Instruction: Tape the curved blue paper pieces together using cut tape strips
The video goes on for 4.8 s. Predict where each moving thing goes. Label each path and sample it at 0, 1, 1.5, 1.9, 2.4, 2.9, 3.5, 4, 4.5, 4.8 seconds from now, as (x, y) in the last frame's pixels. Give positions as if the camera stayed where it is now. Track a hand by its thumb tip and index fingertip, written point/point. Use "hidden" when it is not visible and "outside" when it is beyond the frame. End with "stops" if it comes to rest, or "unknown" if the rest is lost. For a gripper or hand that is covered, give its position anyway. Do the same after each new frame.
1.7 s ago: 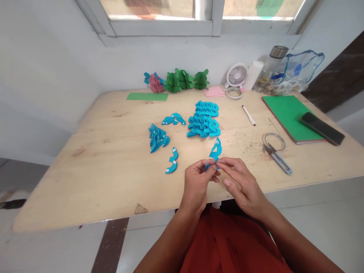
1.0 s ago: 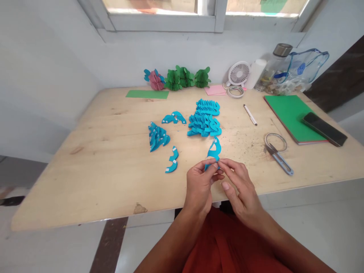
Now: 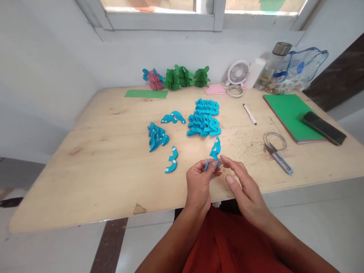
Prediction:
curved blue paper piece: (214, 154) (223, 153) (226, 156) (217, 157) (217, 161) (221, 164) (177, 157) (158, 158) stops
left hand: (219, 161)/(218, 162) (215, 160)/(221, 161) (229, 164)/(225, 164) (220, 164)/(215, 164) (219, 166)/(219, 171) (216, 168)/(216, 176) (172, 169)/(171, 161) (157, 167)/(156, 164) (199, 154)/(200, 151) (208, 130)/(207, 129)
right hand: (227, 177)/(220, 158) (241, 166)/(227, 163) (245, 166)/(230, 161) (231, 167)/(217, 162) (230, 163)/(217, 161) (233, 165)/(221, 162) (221, 174)/(213, 167) (230, 163)/(223, 161) (245, 156)/(240, 160) (245, 156)/(238, 162)

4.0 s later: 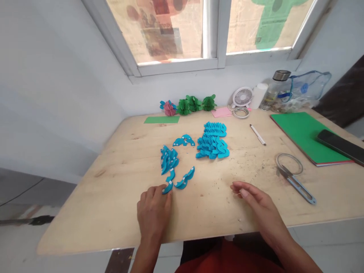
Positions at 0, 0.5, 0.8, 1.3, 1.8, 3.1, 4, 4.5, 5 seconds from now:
curved blue paper piece: hidden hidden hidden hidden (236, 155) (236, 196) (234, 194) (231, 191) (238, 195)
left hand: (168, 191)/(167, 188) (208, 178)/(209, 175) (216, 152)/(215, 152) (220, 147)/(218, 151) (232, 157)/(230, 163) (236, 193)/(235, 191) (234, 185)/(233, 190) (231, 183)/(228, 185) (239, 186)/(234, 188)
right hand: (240, 189)/(233, 186) (255, 182)/(250, 186) (255, 182)/(249, 188) (255, 181)/(249, 188) (259, 181)/(249, 176) (249, 191)/(241, 193) (251, 195)/(236, 191) (246, 195)/(232, 190) (298, 174)/(294, 171)

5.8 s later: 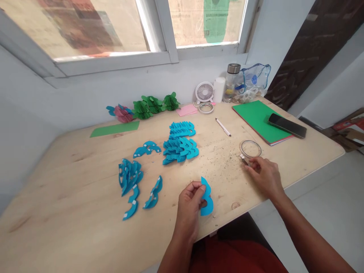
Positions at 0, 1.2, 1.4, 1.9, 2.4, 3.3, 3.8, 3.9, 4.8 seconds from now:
curved blue paper piece: (207, 196) (207, 196) (206, 196) (208, 202) (206, 206) (211, 212) (212, 214) stops
blue-handled thread snips: (249, 164) hidden hidden (250, 173) stops
left hand: (207, 187)/(204, 190) (207, 187)/(204, 190) (207, 187)/(204, 190) (210, 189)/(208, 193) (210, 194)/(209, 199) (213, 197)/(213, 205) (213, 200)/(214, 206) (213, 200)/(213, 207) (211, 202)/(213, 210)
right hand: (246, 165)/(249, 164) (240, 162)/(240, 166) (241, 162)/(242, 166) (210, 186)/(213, 190) (208, 190)/(211, 193) (214, 193)/(216, 198) (215, 193)/(217, 198) (215, 193)/(217, 198) (214, 197)/(215, 200)

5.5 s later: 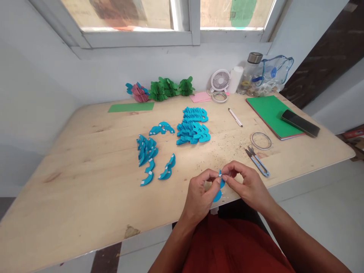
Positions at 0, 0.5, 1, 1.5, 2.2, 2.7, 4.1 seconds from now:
curved blue paper piece: (220, 187) (224, 187) (226, 190) (221, 191) (223, 191) (223, 191) (243, 188)
left hand: (220, 179)/(223, 185) (223, 179)/(224, 184) (224, 179)/(226, 185) (222, 180)/(227, 184) (223, 181)/(227, 183) (223, 180)/(226, 184) (230, 177)/(229, 180)
right hand: (224, 176)/(223, 179) (226, 176)/(227, 180) (227, 177)/(228, 180) (223, 175)/(226, 179) (225, 176)/(227, 180) (223, 176)/(225, 179) (245, 164)/(239, 167)

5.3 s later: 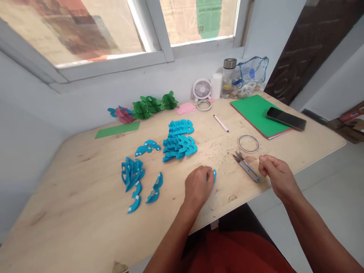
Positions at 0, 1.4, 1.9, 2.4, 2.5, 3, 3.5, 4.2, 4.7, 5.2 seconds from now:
curved blue paper piece: (214, 177) (208, 184) (208, 184) (208, 184) (208, 184) (208, 184) (210, 180) stops
left hand: (211, 174)/(215, 177) (228, 155)/(230, 157) (226, 157)/(231, 159) (212, 180)/(211, 182) (209, 187)/(209, 188) (202, 196)/(203, 190) (206, 184)/(208, 182) (221, 186)/(226, 186) outside outside

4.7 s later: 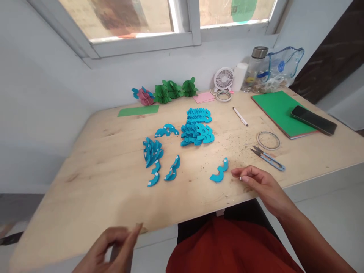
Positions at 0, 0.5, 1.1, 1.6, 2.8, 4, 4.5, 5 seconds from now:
curved blue paper piece: (221, 171) (221, 171) (221, 171) (223, 169) (208, 136) stops
left hand: (138, 232)/(131, 241) (141, 255)/(147, 258) (193, 182)/(193, 188) (216, 174)/(217, 171) (207, 135)/(206, 136) (207, 140)/(205, 137) stops
right hand: (241, 176)/(242, 181) (234, 172)/(237, 176) (226, 169)/(229, 173) (227, 165)/(231, 169) (208, 129)/(210, 133) (210, 138)/(209, 140) stops

